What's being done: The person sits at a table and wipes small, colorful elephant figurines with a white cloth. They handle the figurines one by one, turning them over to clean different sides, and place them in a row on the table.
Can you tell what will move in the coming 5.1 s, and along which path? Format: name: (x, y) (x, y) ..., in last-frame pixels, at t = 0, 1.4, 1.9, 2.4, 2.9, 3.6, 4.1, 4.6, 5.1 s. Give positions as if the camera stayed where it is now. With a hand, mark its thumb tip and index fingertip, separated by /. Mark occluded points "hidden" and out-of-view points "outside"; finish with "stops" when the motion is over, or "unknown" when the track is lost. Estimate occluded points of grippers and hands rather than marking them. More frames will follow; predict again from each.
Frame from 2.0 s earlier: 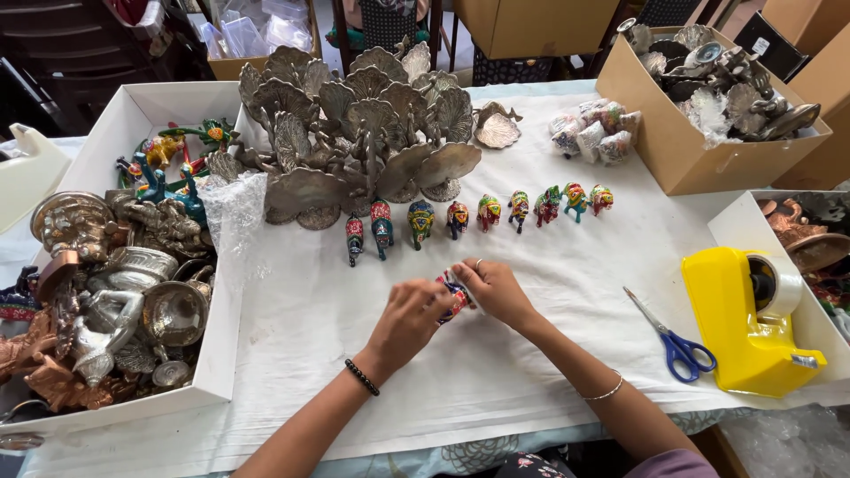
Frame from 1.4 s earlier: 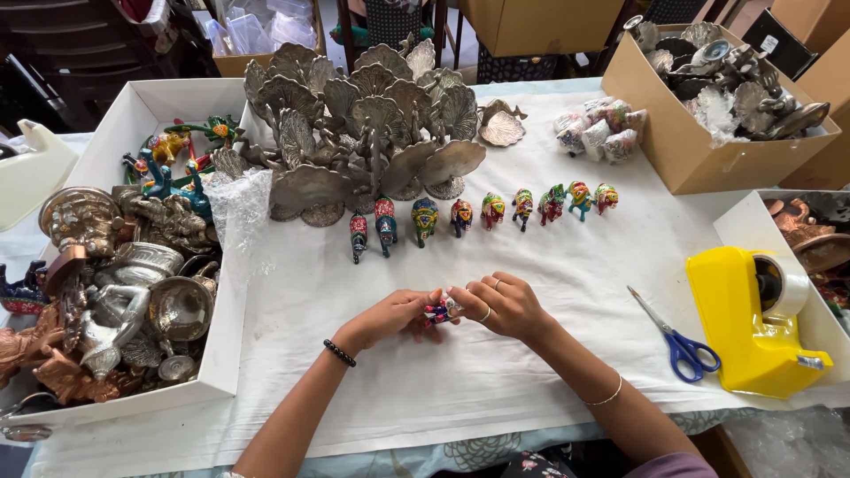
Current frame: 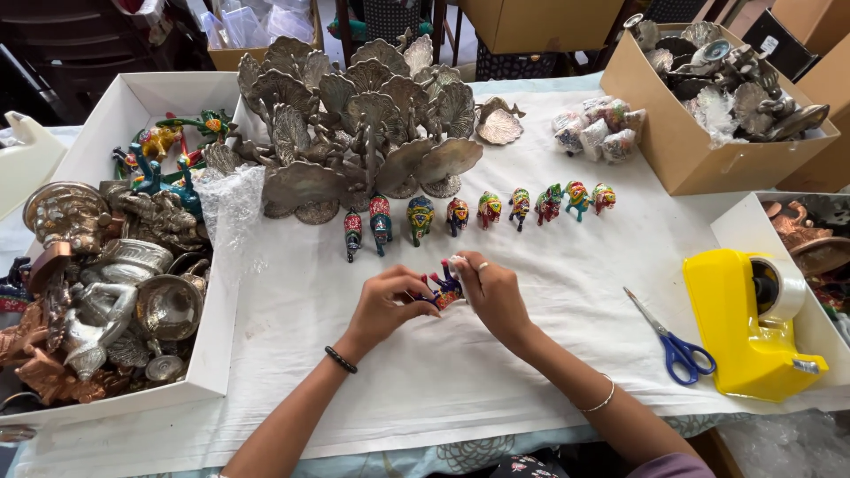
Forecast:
dark blue and red painted elephant figurine: (444, 291) (441, 285) (429, 330) (446, 299) (432, 283) (429, 283) (437, 281) (436, 273) (430, 282)
small white cloth: (457, 270) (458, 289) (442, 315) (456, 278) (471, 257) (485, 237) (477, 241) (422, 296) (453, 272)
left hand: (434, 310)/(431, 296) (439, 314)/(448, 305) (431, 295)/(456, 322) (458, 320)/(448, 280) (447, 308)/(431, 264) (435, 295)/(421, 274) (438, 291)/(419, 243) (432, 302)/(419, 242) (440, 300)/(422, 242)
right hand: (456, 265)/(458, 256) (452, 265)/(446, 290) (441, 317)/(447, 300) (454, 265)/(460, 276) (477, 254)/(475, 246) (484, 241)/(486, 228) (472, 254)/(476, 240) (438, 312)/(430, 293) (459, 280)/(463, 261)

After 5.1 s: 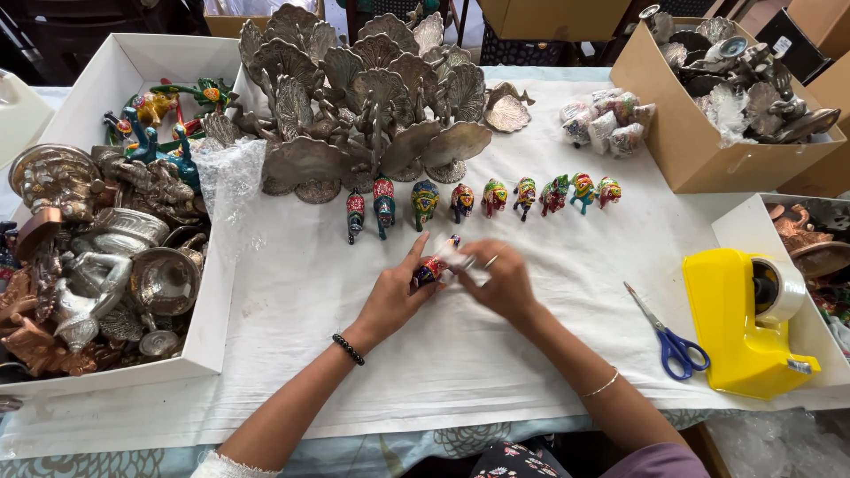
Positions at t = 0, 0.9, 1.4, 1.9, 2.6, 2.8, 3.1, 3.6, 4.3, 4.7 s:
dark blue and red painted elephant figurine: (430, 270) (433, 260) (428, 267) (434, 269) (432, 266) (442, 257) (441, 265) (439, 264) (436, 263) (429, 271)
small white cloth: (454, 260) (418, 283) (440, 276) (467, 245) (453, 267) (437, 279) (474, 237) (471, 235) (467, 240) (451, 249)
left hand: (440, 288)/(425, 229) (432, 291)/(416, 224) (439, 295)/(432, 241) (443, 295)/(438, 246) (442, 292)/(436, 246) (439, 296)/(437, 245) (443, 295)/(438, 248) (442, 293)/(434, 249) (440, 292)/(431, 249) (438, 292)/(428, 251)
right hand: (460, 269)/(465, 250) (431, 300)/(426, 289) (432, 288)/(444, 271) (459, 256)/(472, 247) (446, 273)/(455, 263) (436, 290)/(442, 274) (466, 250)/(479, 241) (465, 251)/(477, 240) (461, 253)/(471, 244) (452, 266)/(456, 245)

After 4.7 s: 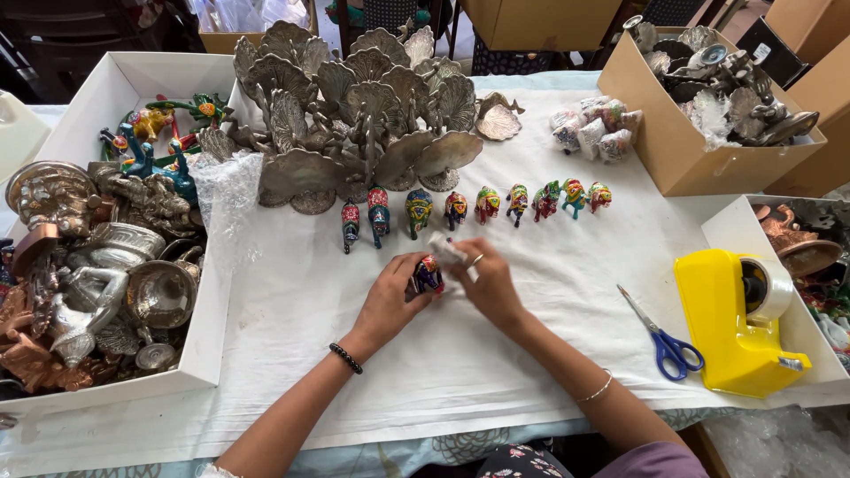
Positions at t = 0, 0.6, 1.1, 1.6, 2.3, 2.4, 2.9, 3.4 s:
small white cloth: (446, 252) (456, 250) (429, 279) (433, 285) (440, 278) (425, 296) stops
right hand: (447, 269)/(451, 248) (450, 266)/(453, 249) (446, 287)/(431, 271) (452, 284)/(433, 276) (463, 278)/(440, 268) (448, 290)/(427, 284) stops

